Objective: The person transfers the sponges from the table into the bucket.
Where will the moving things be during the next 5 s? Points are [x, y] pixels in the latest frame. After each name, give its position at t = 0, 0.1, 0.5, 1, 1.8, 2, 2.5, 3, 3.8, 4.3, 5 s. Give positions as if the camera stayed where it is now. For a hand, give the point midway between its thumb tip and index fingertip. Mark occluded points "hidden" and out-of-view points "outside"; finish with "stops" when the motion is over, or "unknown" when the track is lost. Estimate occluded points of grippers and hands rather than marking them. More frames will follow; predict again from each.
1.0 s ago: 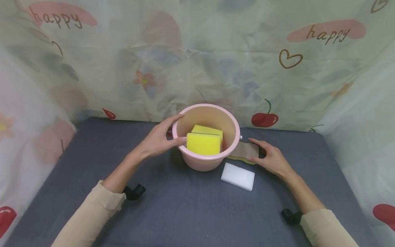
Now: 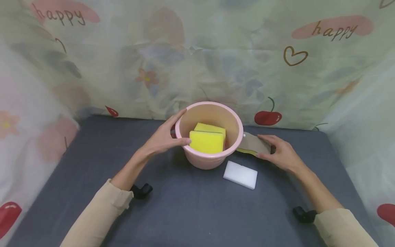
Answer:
yellow sponge with gray scouring pad: [254, 145] [256, 144] [263, 136] [267, 127] [251, 117] [244, 116] [232, 117] [220, 117] [210, 119] [210, 125] [211, 125]
right hand: [255, 144] [257, 143] [264, 137] [269, 128] [254, 118] [247, 117] [236, 116] [224, 117] [214, 120] [216, 123] [236, 131]

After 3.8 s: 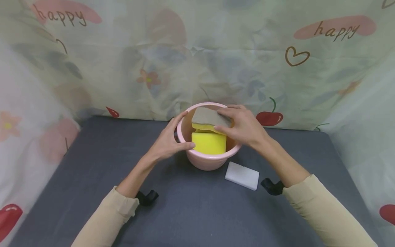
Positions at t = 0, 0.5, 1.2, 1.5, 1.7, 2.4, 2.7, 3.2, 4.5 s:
white rectangular sponge: [242, 176] [242, 176] [242, 176] [242, 176] [242, 176] [242, 176] [242, 176] [242, 175] [261, 165]
right hand: [215, 120] [217, 124] [237, 131] [244, 136] [247, 142] [250, 157] [247, 165] [244, 174] [263, 167]

